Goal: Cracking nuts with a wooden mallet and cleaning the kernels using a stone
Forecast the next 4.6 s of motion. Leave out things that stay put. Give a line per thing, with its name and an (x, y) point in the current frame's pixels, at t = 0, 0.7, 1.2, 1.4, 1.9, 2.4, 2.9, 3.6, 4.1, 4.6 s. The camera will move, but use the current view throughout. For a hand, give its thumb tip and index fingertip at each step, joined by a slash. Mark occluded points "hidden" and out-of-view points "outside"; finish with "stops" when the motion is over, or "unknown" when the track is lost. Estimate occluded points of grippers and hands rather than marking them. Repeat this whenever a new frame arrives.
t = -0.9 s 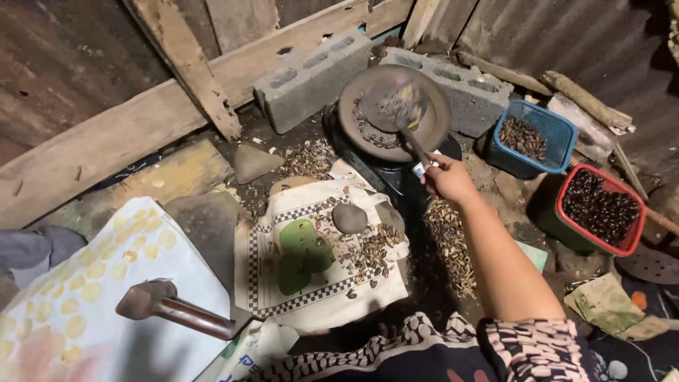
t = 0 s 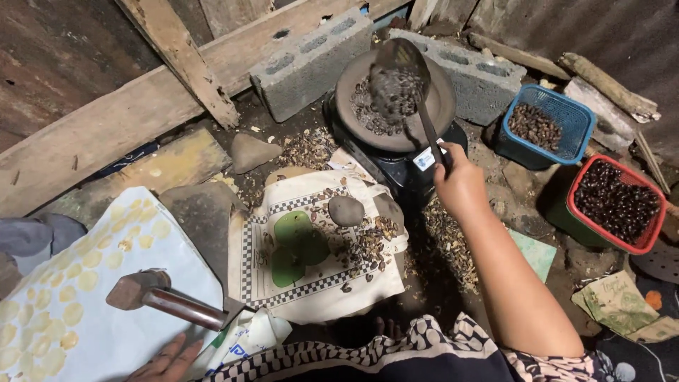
perforated metal ladle: (412, 85) (417, 93) (411, 88) (400, 92) (426, 94) (408, 102) (438, 80) (404, 98) (400, 115) (408, 108)
left hand: (177, 370)/(199, 349) (173, 372)/(194, 350) (165, 379)/(187, 352) (164, 379)/(188, 348) outside/(187, 349) outside/(196, 352) outside/(196, 351) outside/(194, 351) stops
right hand: (443, 168)/(444, 147) (433, 168)/(432, 157) (445, 165)/(446, 150) (447, 173)/(447, 154) (452, 164)/(452, 151) (430, 166)/(431, 156) (446, 162)/(453, 147) (428, 176)/(433, 164) (433, 174)/(432, 172) (435, 177)/(438, 171)

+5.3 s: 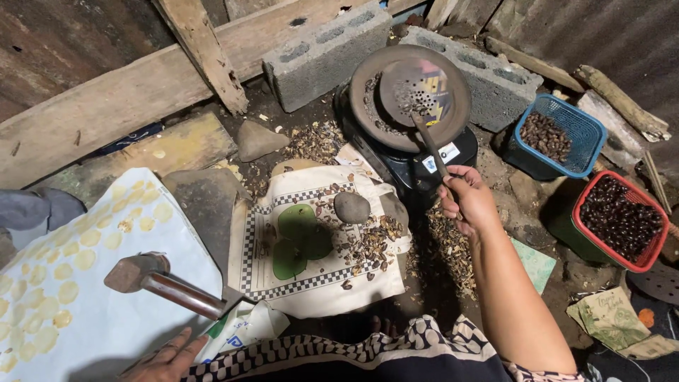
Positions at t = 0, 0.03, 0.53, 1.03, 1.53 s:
perforated metal ladle: (416, 104) (415, 104) (405, 106) (402, 110) (383, 110)
left hand: (186, 370)/(202, 340) (186, 370)/(202, 339) outside/(212, 356) (222, 378)/(212, 376) (320, 140)/(330, 146)
right hand: (449, 179)/(448, 170) (449, 179)/(447, 170) (448, 180)/(447, 171) (439, 181)/(441, 171) (450, 208)/(449, 187)

